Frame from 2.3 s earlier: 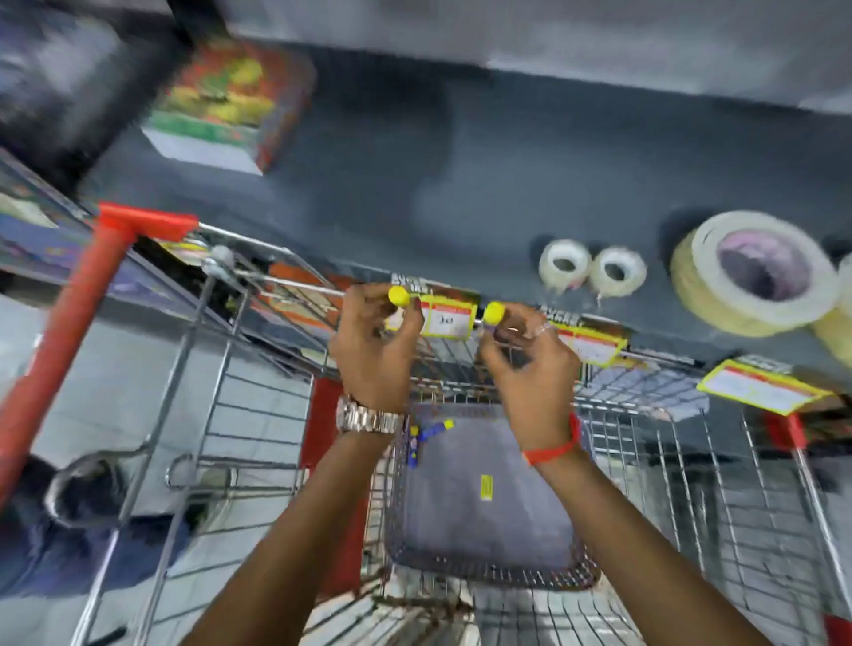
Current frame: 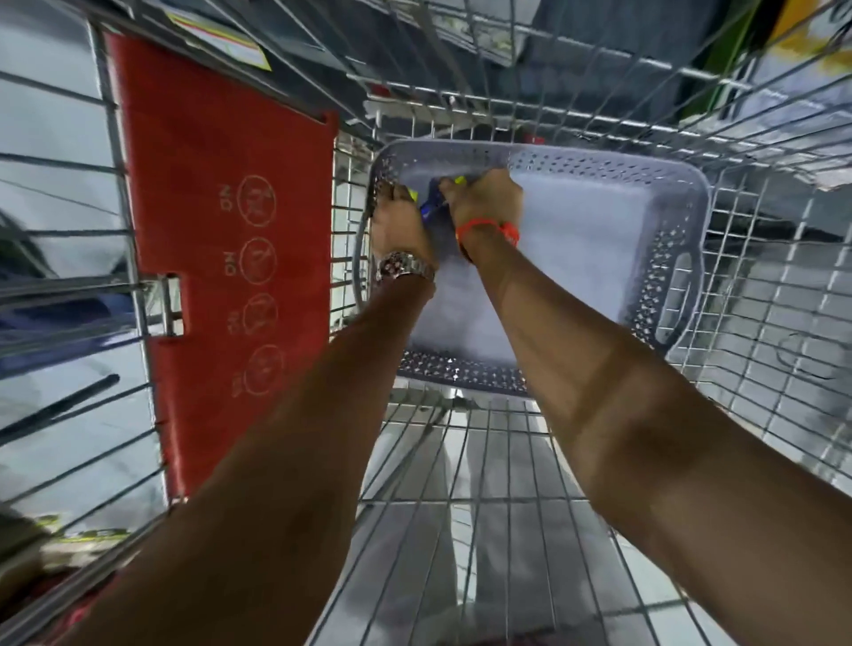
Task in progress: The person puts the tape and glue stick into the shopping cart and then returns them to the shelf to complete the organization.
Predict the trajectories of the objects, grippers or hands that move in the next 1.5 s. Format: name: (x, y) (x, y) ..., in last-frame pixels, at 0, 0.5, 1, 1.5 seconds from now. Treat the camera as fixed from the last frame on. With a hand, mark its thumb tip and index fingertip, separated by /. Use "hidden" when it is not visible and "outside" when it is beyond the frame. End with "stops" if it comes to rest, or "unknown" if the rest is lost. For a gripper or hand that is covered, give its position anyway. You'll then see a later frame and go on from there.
blue glue stick with yellow cap: (411, 197) (457, 230) hidden hidden
blue glue stick with yellow cap: (439, 198) (515, 247) hidden hidden
left hand: (405, 206)/(400, 199) (464, 245)/(451, 251) unknown
right hand: (447, 185)/(466, 192) (512, 222)/(501, 260) unknown

